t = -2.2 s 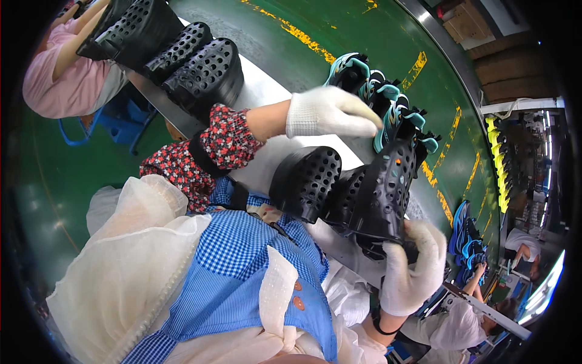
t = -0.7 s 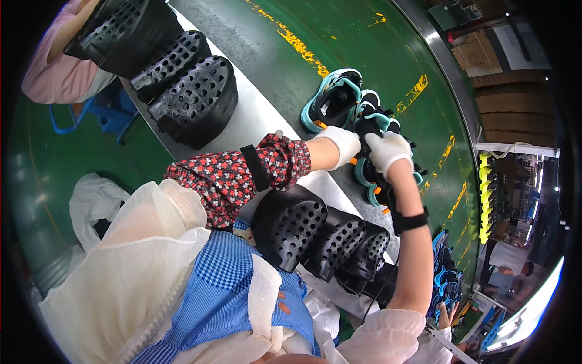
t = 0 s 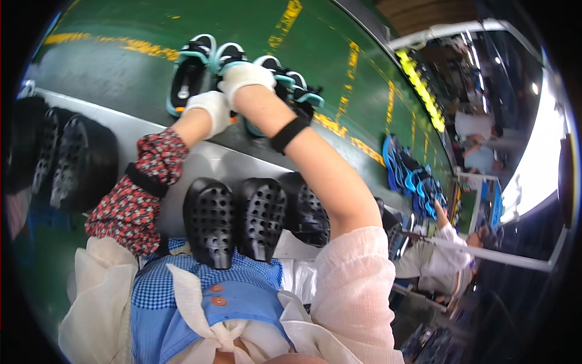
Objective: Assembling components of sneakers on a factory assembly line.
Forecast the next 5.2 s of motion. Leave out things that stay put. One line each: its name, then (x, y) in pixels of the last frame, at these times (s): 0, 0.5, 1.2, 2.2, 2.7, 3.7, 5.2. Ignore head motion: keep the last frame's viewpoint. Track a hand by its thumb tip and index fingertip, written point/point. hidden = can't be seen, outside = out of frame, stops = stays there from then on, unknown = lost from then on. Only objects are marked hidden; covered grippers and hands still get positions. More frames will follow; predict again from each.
black and teal sneaker: (191, 77) (191, 77) (194, 65) (183, 50) stops
black and teal sneaker: (230, 66) (240, 66) (233, 72) (212, 69) stops
black and teal sneaker: (271, 77) (271, 77) (271, 77) (271, 77) (271, 77) (268, 63) (228, 74)
black perforated shoe insert: hidden hidden (235, 202) (246, 208) (266, 127) (313, 118) (281, 167)
left hand: (231, 117)/(225, 112) (238, 114)/(237, 102) (218, 95)/(218, 88) (231, 89)/(222, 67) (264, 73)/(275, 70) (278, 99)/(272, 91) (248, 101)/(252, 98)
right hand: (224, 86)/(232, 81) (230, 88)/(229, 75) (311, 172)/(311, 164) (269, 252)/(270, 236) (273, 168)/(298, 128) (322, 132)/(332, 134) (290, 187)/(307, 175)

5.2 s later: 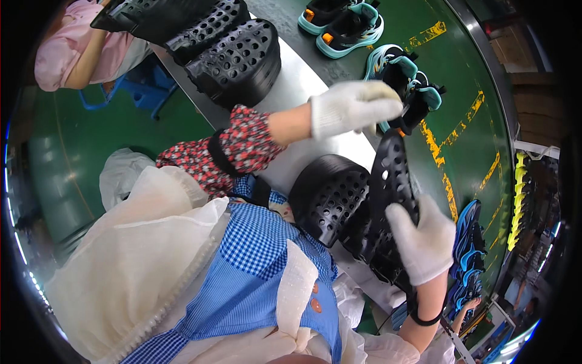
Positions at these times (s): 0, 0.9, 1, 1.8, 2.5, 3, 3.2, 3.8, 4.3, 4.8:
black and teal sneaker: (323, 12) outside outside (404, 86) (400, 97) (400, 78) (395, 73) (389, 65) (392, 74) (403, 73)
black and teal sneaker: (351, 30) (354, 21) (355, 22) (432, 110) (438, 111) stops
black perforated shoe insert: (393, 187) (337, 203) (341, 203) hidden hidden hidden hidden hidden hidden hidden
black perforated shoe insert: hidden hidden hidden hidden hidden hidden hidden hidden (424, 98) (425, 198)
left hand: (398, 110)/(397, 109) (337, 22)/(332, 17) (333, 23)/(329, 19) (401, 140)/(399, 133) (400, 151)/(406, 143) (387, 124)/(388, 122) (376, 111)/(380, 110) (377, 109)/(385, 101) (381, 90)/(384, 83) (396, 82)/(393, 71)
right hand: (393, 210)/(409, 207) (341, 244)/(351, 228) (348, 245)/(356, 229) (402, 206)/(410, 206) (418, 120)/(427, 117) (395, 96)/(394, 95) (384, 83)/(384, 83) (395, 80)/(395, 79) (453, 115)/(450, 114) (446, 230)/(447, 198)

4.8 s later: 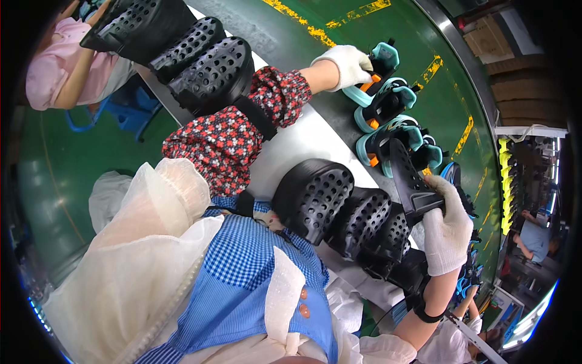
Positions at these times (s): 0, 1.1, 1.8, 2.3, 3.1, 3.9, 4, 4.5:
black and teal sneaker: (375, 69) (351, 59) (345, 53) (332, 54) hidden (325, 45) stops
black and teal sneaker: (386, 104) (386, 80) (379, 70) (371, 64) (368, 73) (361, 64) stops
stack of black shoe inserts: (312, 198) (312, 198) (312, 198) (312, 198) (312, 198) (311, 155) (287, 132) (265, 133)
stack of black shoe inserts: (357, 221) (357, 221) (357, 221) (357, 221) (357, 221) (344, 192) (322, 172) (319, 178)
left hand: (371, 81)/(367, 72) (360, 106)/(364, 97) (341, 93)/(347, 89) (335, 88)/(340, 86) (353, 79)/(353, 69) (295, 197)/(327, 161) (273, 167)/(300, 125) (265, 154)/(315, 108)
right hand: (438, 210)/(433, 179) (369, 162)/(372, 164) (371, 80)/(371, 78) (379, 75)/(385, 77) (381, 275)/(392, 240) (337, 228)/(378, 199) (313, 207)/(355, 176) (363, 242)/(389, 227)

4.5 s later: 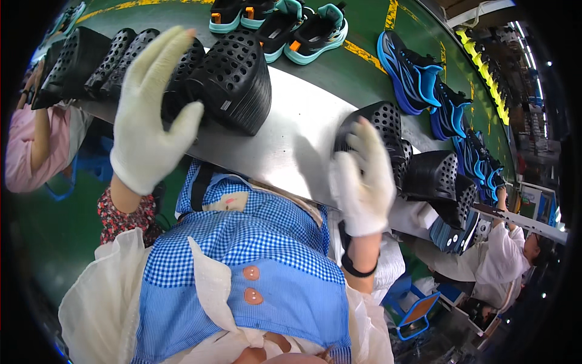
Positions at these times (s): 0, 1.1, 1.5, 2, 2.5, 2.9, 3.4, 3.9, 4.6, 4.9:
stack of black shoe inserts: (373, 132) (381, 147) (363, 151) (380, 158) (154, 41) (171, 73) (137, 75) (264, 63) (307, 153) (309, 151)
stack of black shoe inserts: (400, 162) (400, 162) (400, 162) (400, 162) (400, 162) (400, 162) (400, 162) (400, 162) (400, 162) (388, 187)
left hand: (177, 103)/(187, 33) (360, 127)/(357, 122) (345, 135)/(345, 131) (360, 153)/(357, 129) (101, 87)/(145, 60) (120, 72)/(166, 39) (81, 58)/(133, 15) (145, 75)/(178, 10) (301, 139)/(294, 111) (112, 64)/(120, 40)
right hand: (340, 155)/(361, 126) (400, 159)/(411, 148) (374, 179)/(392, 166) (402, 195)/(408, 178) (165, 57)/outside (124, 64)/(137, 11) (99, 73)/(94, 14) unknown

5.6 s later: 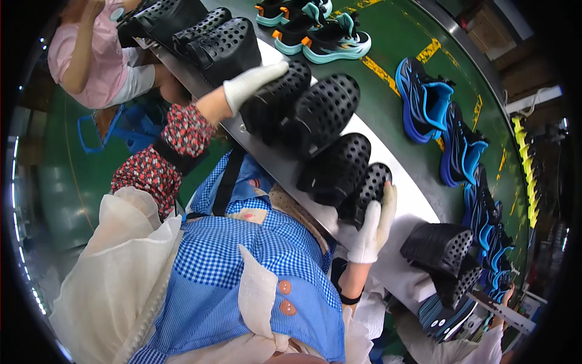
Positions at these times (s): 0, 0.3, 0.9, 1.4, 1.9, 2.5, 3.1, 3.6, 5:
black and teal sneaker: (273, 11) (273, 11) (273, 11) outside outside outside (375, 68) (390, 73) (382, 58)
black and teal sneaker: (305, 11) (305, 11) (305, 11) outside outside (320, 2) (400, 80) (407, 73) (407, 73)
black and teal sneaker: (300, 31) (300, 31) (300, 31) (300, 31) (300, 31) (306, 28) (415, 98) stops
black and blue sneaker: (423, 100) (423, 100) (423, 100) (429, 111) (422, 100) (475, 144) (476, 211) stops
black perforated shoe insert: hidden hidden hidden hidden hidden hidden (474, 268) (474, 262) (448, 191)
stack of black shoe inserts: (275, 98) (287, 112) (309, 117) stops
stack of black shoe inserts: (320, 114) (338, 130) (357, 141) stops
stack of black shoe inserts: (336, 168) (350, 187) (374, 194) stops
stack of black shoe inserts: (368, 193) (379, 209) (399, 212) stops
left hand: (284, 65)/(295, 75) (310, 88)/(313, 90) (300, 29)/(297, 26) outside (269, 14)/(278, 4) (287, 19)/(286, 13) (367, 73)/(355, 67) (385, 71)/(381, 69) (458, 163)/(437, 175)
right hand: (373, 205)/(387, 184) (385, 222)/(400, 205) (415, 218)/(423, 207) (427, 148)/(437, 133) (416, 130)/(427, 136) (475, 169)/(481, 168) (455, 281)/(466, 271) (454, 275)/(463, 265) (420, 211)/(405, 199)

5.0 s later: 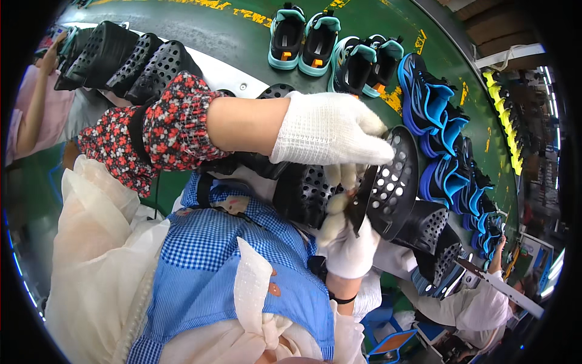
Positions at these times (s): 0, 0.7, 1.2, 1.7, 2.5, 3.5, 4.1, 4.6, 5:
black and teal sneaker: (286, 38) (286, 38) (286, 38) (286, 38) (286, 38) (287, 26) (285, 36) (288, 30) (272, 28)
black perforated shoe insert: (389, 182) (384, 186) (384, 182) (382, 184) (379, 158) (312, 32) (299, 32) hidden hidden
left hand: (392, 154)/(370, 167) (397, 154)/(377, 161) (395, 156)/(379, 149) (392, 158)/(374, 152) (417, 128)/(389, 126) (296, 50)/(294, 47) (308, 68)/(302, 66) (304, 69)/(300, 66) (286, 64)/(286, 58)
right hand: (359, 205)/(342, 193) (350, 205)/(329, 196) (348, 205)/(331, 190) (348, 205)/(329, 194) (381, 174)/(378, 162) (324, 37)/(341, 44) (295, 35)/(307, 38) (291, 30)/(290, 30) (274, 30)/(283, 28)

